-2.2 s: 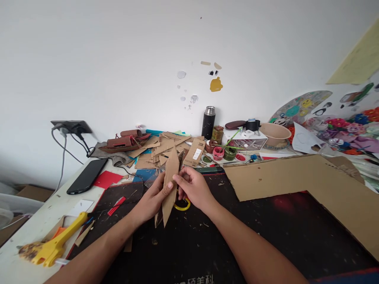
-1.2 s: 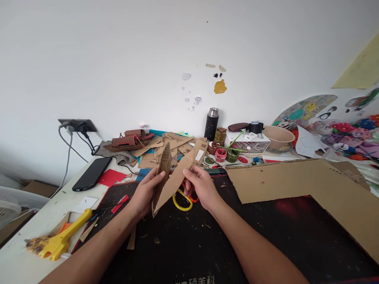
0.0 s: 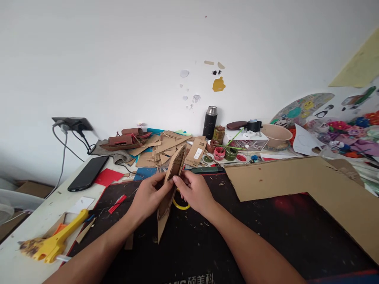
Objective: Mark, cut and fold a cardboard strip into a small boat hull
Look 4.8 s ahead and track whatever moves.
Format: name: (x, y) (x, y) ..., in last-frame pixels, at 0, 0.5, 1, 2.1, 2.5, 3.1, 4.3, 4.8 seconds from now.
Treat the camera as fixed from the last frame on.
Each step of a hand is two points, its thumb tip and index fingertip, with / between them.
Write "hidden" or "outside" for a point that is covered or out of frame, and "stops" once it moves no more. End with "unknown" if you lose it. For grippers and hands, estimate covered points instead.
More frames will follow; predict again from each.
small cardboard boat hull: (172, 178) (171, 183) (170, 184) (170, 185) (171, 185) (170, 184) (156, 175) (155, 174)
flat leaf-shaped cardboard piece: (163, 215) (163, 215) (163, 215) (163, 215) (163, 215) (163, 215) (162, 208) (158, 209)
left hand: (175, 179)/(176, 179) (175, 176)/(170, 187) (173, 177)/(172, 184) (172, 176)/(172, 184) (172, 177)/(175, 181) (181, 188)/(177, 177) (165, 174)/(161, 170) (164, 175)/(161, 169)
right hand: (173, 176)/(177, 185) (173, 174)/(178, 187) (173, 174)/(180, 189) (174, 173)/(183, 188) (174, 173)/(182, 188) (171, 177)/(176, 189) (167, 187)/(175, 186) (171, 184)/(174, 191)

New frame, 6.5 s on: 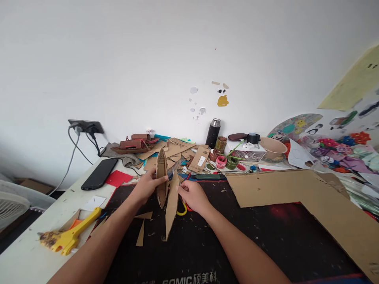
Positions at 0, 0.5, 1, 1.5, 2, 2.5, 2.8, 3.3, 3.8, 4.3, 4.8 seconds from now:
small cardboard boat hull: (162, 177) (165, 177) (167, 167) (167, 188) (171, 183) (170, 189) (171, 189) (170, 184) (171, 181) stops
flat leaf-shaped cardboard piece: (172, 203) (175, 201) (170, 189) (173, 187) (176, 186) (176, 185) (179, 185) (179, 184) (180, 184) stops
left hand: (172, 176)/(167, 172) (174, 178)/(170, 174) (179, 185)/(175, 177) (179, 185)/(177, 177) (179, 180)/(180, 176) (180, 179)/(182, 176) (177, 179)/(180, 174) (174, 178)/(176, 173) unknown
right hand: (176, 187)/(179, 195) (178, 185)/(183, 194) (173, 171)/(176, 182) (172, 170)/(174, 180) (178, 168)/(180, 179) (179, 169)/(181, 179) (180, 168)/(181, 178) (180, 168)/(182, 178) (180, 168)/(184, 178) stops

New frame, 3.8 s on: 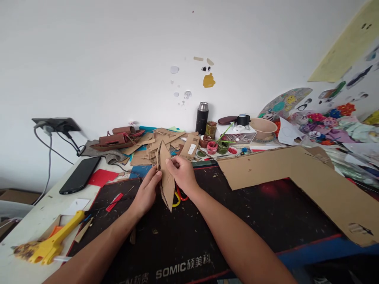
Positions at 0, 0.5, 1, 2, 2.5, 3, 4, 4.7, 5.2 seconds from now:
right hand: (167, 160)/(172, 169) (167, 159)/(175, 170) (167, 158)/(176, 170) (168, 159)/(178, 170) (167, 159)/(172, 169) (166, 159)/(173, 169) (166, 161)/(171, 167) (166, 161)/(173, 167) (161, 166)/(168, 172)

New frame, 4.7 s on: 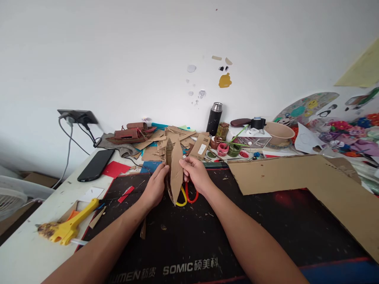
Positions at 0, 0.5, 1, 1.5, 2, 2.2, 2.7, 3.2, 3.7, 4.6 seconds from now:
small cardboard boat hull: (168, 170) (167, 169) (168, 167) (166, 160) (166, 159) (166, 159) (167, 158) (167, 158) (167, 155) (162, 157)
flat leaf-shaped cardboard piece: (176, 171) (174, 175) (174, 175) (177, 172) (176, 167) (176, 166) (173, 165) (174, 162) (179, 157) (172, 162)
right hand: (179, 158)/(184, 166) (174, 163)/(179, 170) (175, 162)/(181, 169) (175, 163)/(181, 167) (172, 168)/(177, 164) (173, 167)/(177, 163) (170, 170)/(173, 167) (171, 170)/(175, 165) (175, 167)/(180, 160) (170, 172)/(174, 155)

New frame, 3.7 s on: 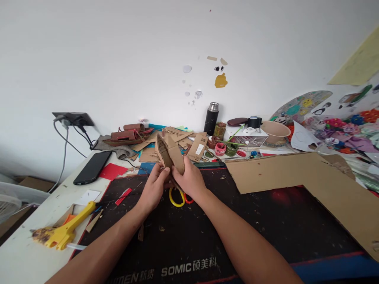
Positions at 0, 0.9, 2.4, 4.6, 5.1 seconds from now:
small cardboard boat hull: (163, 156) (159, 158) (154, 159) (149, 158) (149, 160)
flat leaf-shaped cardboard piece: (176, 158) (170, 163) (163, 166) (163, 166) (161, 169)
left hand: (170, 166)/(170, 167) (165, 161)/(165, 163) (157, 157)/(156, 161) unknown
right hand: (173, 167)/(177, 161) (167, 173)/(172, 155) (165, 178)/(166, 161) (163, 177)/(164, 163) (161, 180)/(163, 167)

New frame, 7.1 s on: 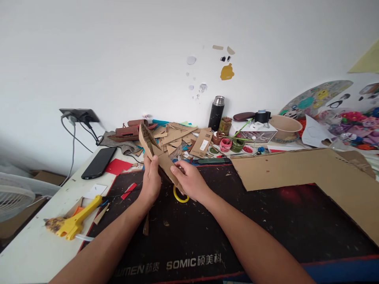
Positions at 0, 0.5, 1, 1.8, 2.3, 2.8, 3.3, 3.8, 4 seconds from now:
flat leaf-shaped cardboard piece: (168, 166) (173, 175) (174, 179) (164, 167) (166, 166) (166, 162) (168, 163) (163, 162) (164, 160)
right hand: (170, 166)/(169, 170) (168, 166)/(171, 174) (166, 169)/(168, 175) (164, 177)/(163, 163) (165, 177)/(163, 162) (165, 173)/(166, 157) (165, 173)/(165, 154) (165, 175)/(164, 160) (165, 173)/(165, 158)

